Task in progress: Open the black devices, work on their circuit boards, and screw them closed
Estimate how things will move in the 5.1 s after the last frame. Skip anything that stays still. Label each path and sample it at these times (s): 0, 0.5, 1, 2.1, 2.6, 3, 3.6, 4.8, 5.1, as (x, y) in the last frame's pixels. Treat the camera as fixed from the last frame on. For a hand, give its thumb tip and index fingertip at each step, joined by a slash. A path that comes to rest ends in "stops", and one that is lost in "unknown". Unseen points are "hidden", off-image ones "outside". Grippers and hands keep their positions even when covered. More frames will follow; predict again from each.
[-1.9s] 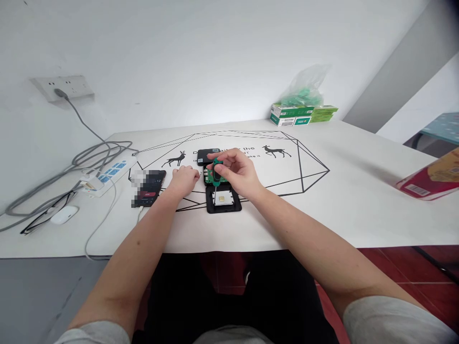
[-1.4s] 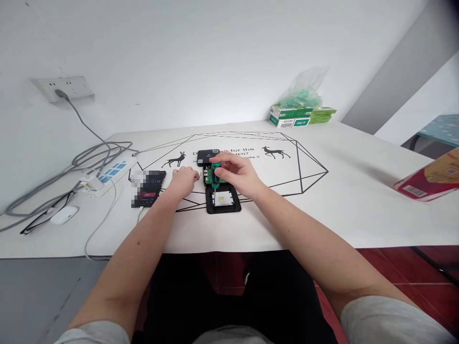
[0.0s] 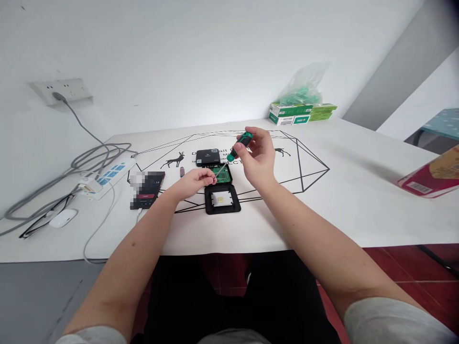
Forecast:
green and black screwdriver: (233, 155) (233, 156) (237, 154) (229, 172) (230, 168) (230, 171) stops
left hand: (213, 180)/(213, 183) (214, 182)/(215, 187) (215, 180)/(217, 185) (228, 193)/(230, 199) (223, 190)/(225, 195) (198, 177)/(199, 181) (199, 178)/(199, 182) (204, 178)/(204, 183) (206, 179)/(207, 184)
right hand: (235, 146)/(242, 130) (234, 146)/(237, 131) (240, 144)/(241, 125) (225, 168)/(222, 156) (218, 170)/(222, 151) (236, 152)/(226, 154) (227, 158)/(235, 156) (235, 154)/(223, 156) (226, 160)/(225, 154)

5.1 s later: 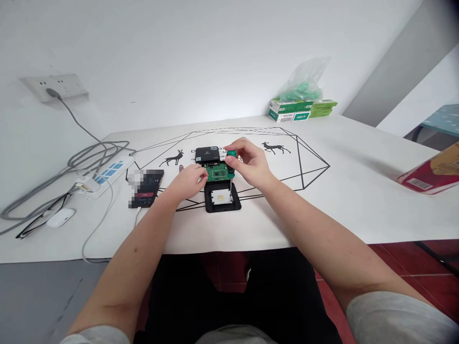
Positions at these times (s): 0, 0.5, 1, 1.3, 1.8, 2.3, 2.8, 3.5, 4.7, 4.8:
green and black screwdriver: (232, 171) (234, 170) (230, 171) (233, 171) (229, 172) (230, 173) (249, 167) (254, 165) stops
black device cover with white label: (222, 197) (222, 197) (222, 197) (222, 197) (222, 197) (224, 198) (227, 193) (203, 155) (221, 177) (221, 178)
black device base with green circuit board: (217, 172) (217, 172) (217, 172) (217, 172) (217, 172) (217, 172) (217, 172) (219, 183) (221, 187) (221, 188)
left hand: (205, 177)/(206, 182) (206, 177)/(207, 182) (206, 178)/(207, 184) (209, 180)/(209, 186) (212, 183)/(212, 188) (224, 205)/(220, 198) (227, 197)/(223, 190) (199, 159)/(189, 149) (213, 194)/(212, 169) (213, 195)/(213, 170)
right hand: (226, 158)/(224, 152) (221, 161)/(233, 152) (224, 159)/(226, 152) (220, 163)/(235, 153) (231, 155)/(229, 156) (224, 168)/(230, 156) (245, 166)/(243, 159) (232, 190)/(229, 191) (229, 195)/(215, 167) (230, 197)/(215, 168)

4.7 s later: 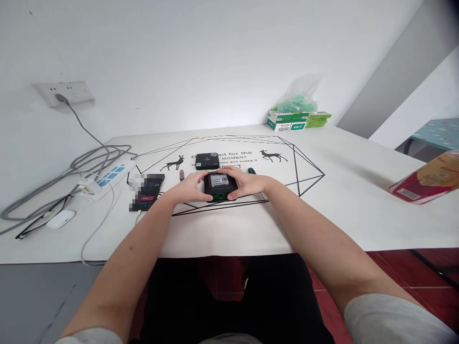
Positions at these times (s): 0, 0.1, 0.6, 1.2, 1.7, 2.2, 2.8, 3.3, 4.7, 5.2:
left hand: (212, 199)/(212, 175) (213, 200)/(212, 175) (213, 203)/(211, 178) (213, 196)/(210, 177) (207, 187)/(206, 175) (197, 178)/(196, 183) (203, 175)/(205, 180) (206, 176)/(208, 181) (209, 193)/(209, 194) (206, 194)/(210, 194)
right hand: (228, 200)/(215, 173) (229, 202)/(215, 174) (231, 207)/(216, 176) (227, 196)/(221, 174) (226, 197)/(220, 175) (227, 199)/(220, 179) (226, 198)/(221, 181) (226, 199)/(221, 183) (227, 205)/(217, 178) (227, 206)/(217, 178)

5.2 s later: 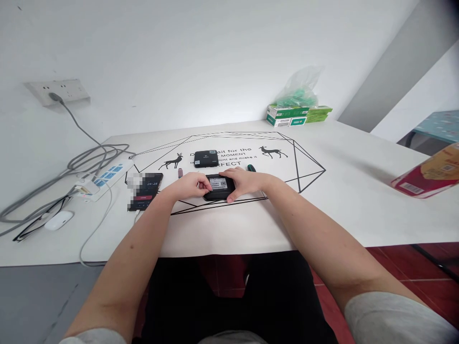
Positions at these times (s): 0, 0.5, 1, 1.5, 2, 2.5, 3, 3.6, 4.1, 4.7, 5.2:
left hand: (205, 192)/(209, 192) (194, 173)/(199, 174) (195, 172)/(198, 175) (193, 177)/(194, 182) (211, 173)/(211, 179) (213, 170)/(213, 175) (207, 178)/(206, 178) (207, 178)/(207, 179) (211, 183)/(209, 178) (216, 204)/(212, 174) (215, 204)/(211, 174)
right hand: (227, 203)/(217, 175) (226, 203)/(216, 175) (222, 195)/(216, 173) (220, 180)/(217, 176) (215, 176)/(213, 175) (220, 173)/(219, 177) (232, 178)/(228, 181) (233, 177)/(230, 181) (231, 178)/(225, 177) (230, 192)/(221, 167) (244, 158)/(247, 148)

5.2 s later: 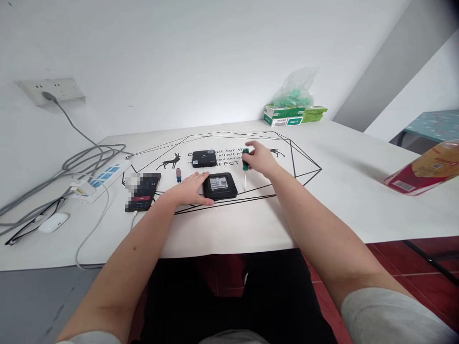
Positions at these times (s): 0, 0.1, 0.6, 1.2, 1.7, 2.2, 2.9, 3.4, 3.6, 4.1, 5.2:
green and black screwdriver: (245, 165) (242, 156) (236, 156) (234, 156) (232, 159) stops
left hand: (214, 204)/(209, 174) (214, 204)/(209, 174) (216, 205)/(211, 175) (216, 204)/(212, 175) (216, 205)/(211, 174) (216, 207)/(210, 175) (217, 196)/(213, 172) (215, 177)/(212, 175) (217, 187)/(212, 176) (217, 204)/(212, 174) (217, 205)/(212, 175)
right hand: (242, 158)/(244, 148) (242, 146)/(243, 137) (235, 149)/(233, 134) (233, 150)/(232, 135) (236, 146)/(230, 139) (230, 148)/(232, 143) (220, 145)/(224, 143) (232, 145)/(226, 146) (233, 147)/(225, 144) (226, 149)/(235, 145) (228, 149)/(236, 146)

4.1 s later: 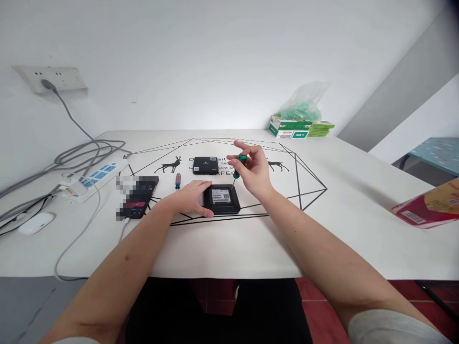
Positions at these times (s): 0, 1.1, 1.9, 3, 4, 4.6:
green and black screwdriver: (237, 171) (235, 171) (233, 172) (212, 169) stops
right hand: (231, 161)/(240, 157) (233, 161)/(241, 158) (238, 157)/(235, 155) (209, 164)/(210, 150) (210, 156)/(210, 151) (214, 155)/(218, 151)

